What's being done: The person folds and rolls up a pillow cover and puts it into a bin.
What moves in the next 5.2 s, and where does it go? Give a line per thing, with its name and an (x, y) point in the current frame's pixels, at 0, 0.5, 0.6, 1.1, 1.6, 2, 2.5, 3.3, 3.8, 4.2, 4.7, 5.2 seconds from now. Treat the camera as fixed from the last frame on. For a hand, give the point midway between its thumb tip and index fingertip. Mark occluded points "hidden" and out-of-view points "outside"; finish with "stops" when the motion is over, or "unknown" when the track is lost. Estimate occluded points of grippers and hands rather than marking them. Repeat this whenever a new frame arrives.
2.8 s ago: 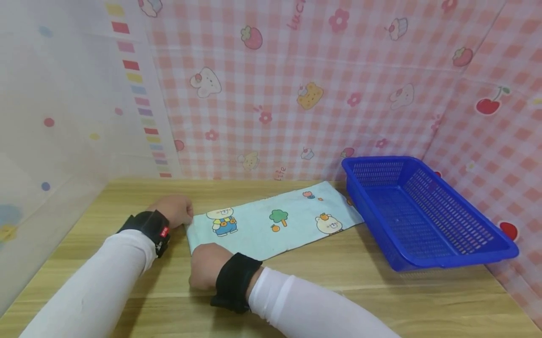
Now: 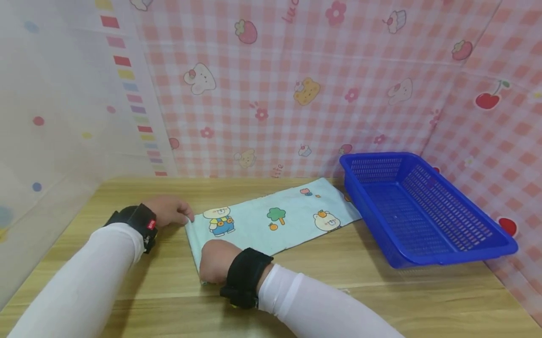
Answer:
left hand: (192, 220) (198, 219) (198, 219) (190, 220) (195, 220) (198, 218) (201, 217) (199, 221) (202, 219) (205, 218) (208, 218) (204, 221)

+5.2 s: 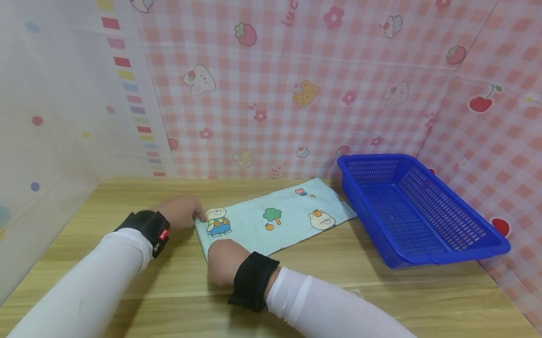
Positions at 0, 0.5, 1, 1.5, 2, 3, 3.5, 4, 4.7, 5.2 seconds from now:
left hand: (202, 221) (204, 222) (207, 219) (207, 220) (204, 221) (208, 217) (211, 215) stops
right hand: (217, 270) (220, 268) (224, 268) (226, 267) (219, 271) (228, 266) (228, 266) (229, 263) (228, 267) (233, 266)

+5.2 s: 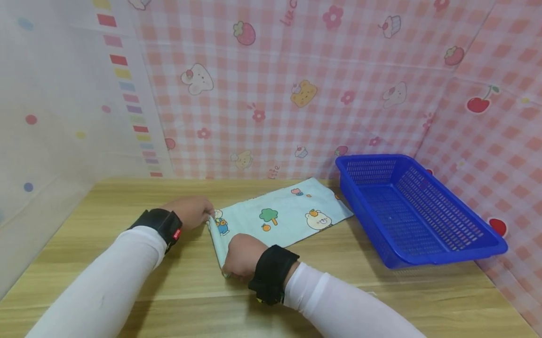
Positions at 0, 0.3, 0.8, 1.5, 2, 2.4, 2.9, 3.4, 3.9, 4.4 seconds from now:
right hand: (231, 267) (232, 268) (231, 263) (232, 265) (234, 267) (235, 265) (237, 262) (231, 267) (238, 263) (241, 262)

